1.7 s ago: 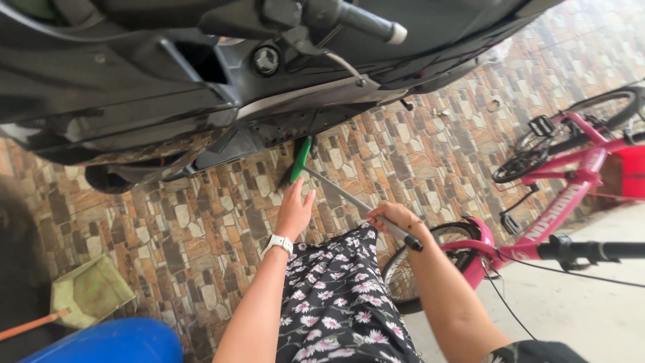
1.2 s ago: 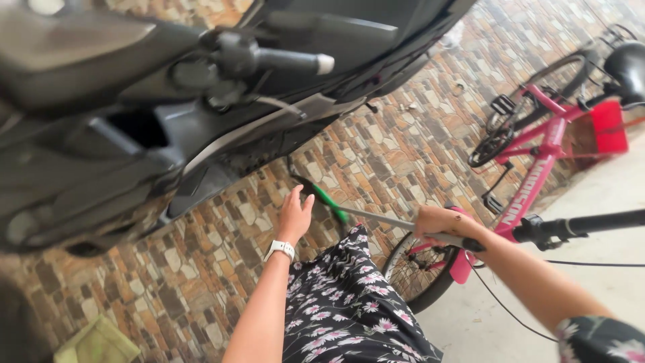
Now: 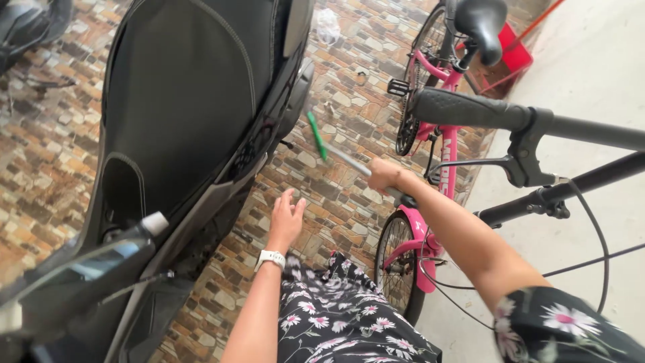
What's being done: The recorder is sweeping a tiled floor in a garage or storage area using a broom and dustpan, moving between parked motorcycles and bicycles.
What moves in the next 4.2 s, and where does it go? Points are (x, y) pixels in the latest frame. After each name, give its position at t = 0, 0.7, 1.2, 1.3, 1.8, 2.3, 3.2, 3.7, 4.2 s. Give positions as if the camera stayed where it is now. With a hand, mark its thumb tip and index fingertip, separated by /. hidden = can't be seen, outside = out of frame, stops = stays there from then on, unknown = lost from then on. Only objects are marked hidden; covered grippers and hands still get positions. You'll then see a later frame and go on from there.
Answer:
green broom with gray handle: (348, 159) (384, 197) (347, 139) (346, 131) (349, 185) (349, 114) (354, 108) (351, 93) (364, 102)
left hand: (303, 200)/(293, 189) (342, 157)/(332, 144) (339, 162)/(332, 146) (342, 162)/(336, 143) (337, 146)/(333, 129) (328, 134)/(318, 114) (324, 143)/(310, 129) (333, 131)/(322, 111) (374, 117)/(373, 111)
right hand: (374, 185)/(375, 185) (396, 239)/(393, 249) (348, 183)/(350, 181) (353, 183)/(352, 183) (336, 219)/(340, 220) (351, 153)/(354, 156) (356, 151)/(353, 160) (352, 121)/(348, 124) (399, 127)/(388, 141)

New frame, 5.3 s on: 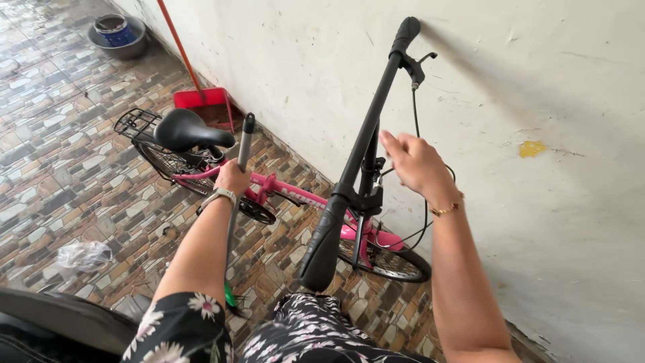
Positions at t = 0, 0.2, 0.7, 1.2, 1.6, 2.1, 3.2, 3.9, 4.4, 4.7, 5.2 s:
green broom with gray handle: (234, 214) (234, 177) (201, 170) (189, 184) (192, 191) (229, 202) (346, 227) (378, 245) (377, 239) (372, 238) (363, 233)
pink folding bicycle: (277, 187) (277, 187) (275, 183) (279, 200) (291, 208) (326, 243) (431, 335) (453, 349) (454, 353) (452, 352) (457, 348)
left hand: (251, 168)/(245, 166) (245, 168)/(239, 165) (218, 151)/(215, 136) (217, 165)/(222, 148) (226, 168)/(230, 157) (266, 182)/(264, 176) (354, 239)/(358, 230) (388, 253)/(399, 243) (383, 245)/(393, 236) (375, 240)/(384, 231) (363, 235)/(374, 227)
right hand: (383, 135)/(395, 163) (353, 128)/(382, 124) (349, 119)/(364, 111) (327, 147)/(357, 139) (363, 174)/(393, 162) (453, 252)/(480, 242) outside outside outside outside outside

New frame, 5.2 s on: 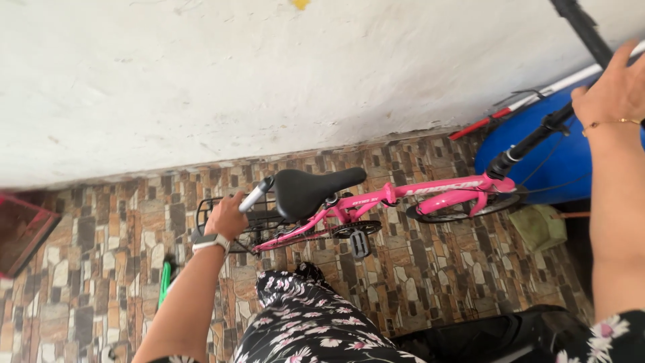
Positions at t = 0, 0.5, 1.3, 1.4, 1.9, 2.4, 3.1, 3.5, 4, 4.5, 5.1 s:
green broom with gray handle: (240, 210) (170, 209) (237, 148) (261, 145) (398, 142) (400, 142) (233, 149) (152, 164) (254, 115) (215, 139) (210, 137)
left hand: (241, 213)/(244, 196) (234, 181)/(246, 155) (239, 160)/(243, 127) (245, 150)/(244, 127) (292, 129)/(288, 115) (276, 147)/(266, 138) (204, 171)/(194, 163) (180, 179)/(180, 161) (286, 136)/(287, 130) (246, 147)/(245, 150) (252, 151)/(256, 142)
right hand: (581, 93)/(636, 49) (311, 108)/(301, 135) (266, 135)/(263, 148) (302, 134)/(301, 144) (424, 142)/(423, 149) (402, 145)/(404, 148) (228, 157)/(231, 161) (176, 174)/(179, 177) (247, 62)/(253, 72) (231, 133)/(247, 142) (176, 118)/(167, 112)

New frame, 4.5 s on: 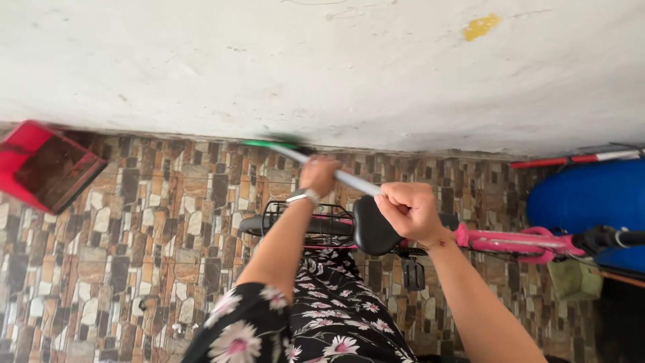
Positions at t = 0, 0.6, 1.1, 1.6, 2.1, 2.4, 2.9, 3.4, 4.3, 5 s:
green broom with gray handle: (328, 171) (326, 171) (208, 203) (317, 167) (206, 203) (126, 269) (190, 215) (190, 268) (115, 267) (83, 313)
left hand: (343, 172)/(340, 173) (349, 179)/(355, 168) (236, 200)/(239, 193) (340, 171)/(338, 167) (243, 205)/(240, 195) (180, 241)/(174, 242) (233, 215)/(215, 203) (196, 279)/(180, 284) (70, 337)/(53, 345) (79, 332)/(66, 337)
right hand: (375, 196)/(391, 211) (328, 176)/(317, 165) (258, 208)/(249, 214) (320, 143)/(309, 128) (216, 223)/(209, 232) (165, 263)/(163, 271) (235, 209)/(243, 208) (227, 259)/(234, 253) (156, 265)/(162, 257) (111, 317)/(121, 314)

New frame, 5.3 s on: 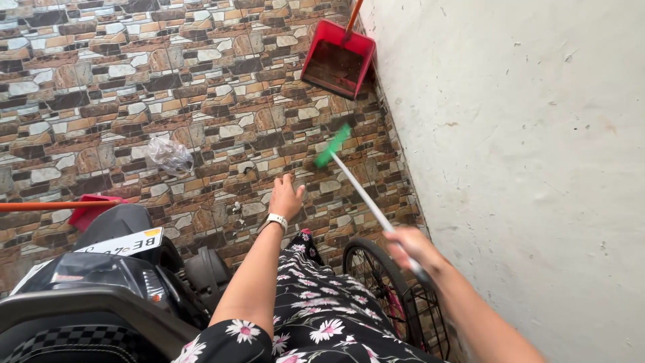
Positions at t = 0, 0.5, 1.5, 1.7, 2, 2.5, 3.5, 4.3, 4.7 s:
green broom with gray handle: (365, 197) (338, 194) (363, 131) (402, 141) (344, 104) (314, 135) (271, 157) (292, 244) (254, 178)
left hand: (303, 187)/(291, 176) (305, 186)/(291, 174) (294, 152)/(279, 142) (309, 140)/(294, 135) (341, 114)/(326, 108) (325, 141)/(326, 133) (298, 255)/(287, 266) (308, 279)/(300, 294) (301, 272)/(292, 286)
right hand: (387, 233)/(385, 237) (349, 214)/(346, 216) (383, 157)/(394, 164) (414, 160)/(410, 162) (365, 116)/(366, 121) (362, 129)/(364, 132) (292, 148)/(301, 139) (301, 225)/(305, 224) (279, 162)/(282, 160)

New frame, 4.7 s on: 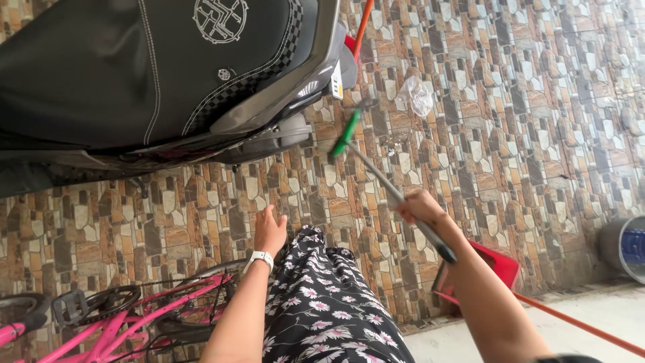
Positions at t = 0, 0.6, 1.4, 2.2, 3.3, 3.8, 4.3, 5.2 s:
green broom with gray handle: (383, 182) (362, 227) (300, 260) (429, 229) (440, 257) (470, 218) (393, 151) (413, 110)
left hand: (285, 216)/(271, 206) (295, 219)/(284, 209) (307, 206)/(298, 194) (327, 209)/(317, 197) (366, 202)/(360, 193) (386, 182)/(378, 172) (413, 105)/(410, 84) (392, 52)/(389, 28)
right hand: (397, 207)/(397, 210) (384, 247)/(385, 253) (321, 284)/(320, 278) (443, 262)/(443, 254) (465, 297)/(460, 287) (475, 245)/(476, 246) (406, 179)/(408, 184) (426, 140)/(425, 146)

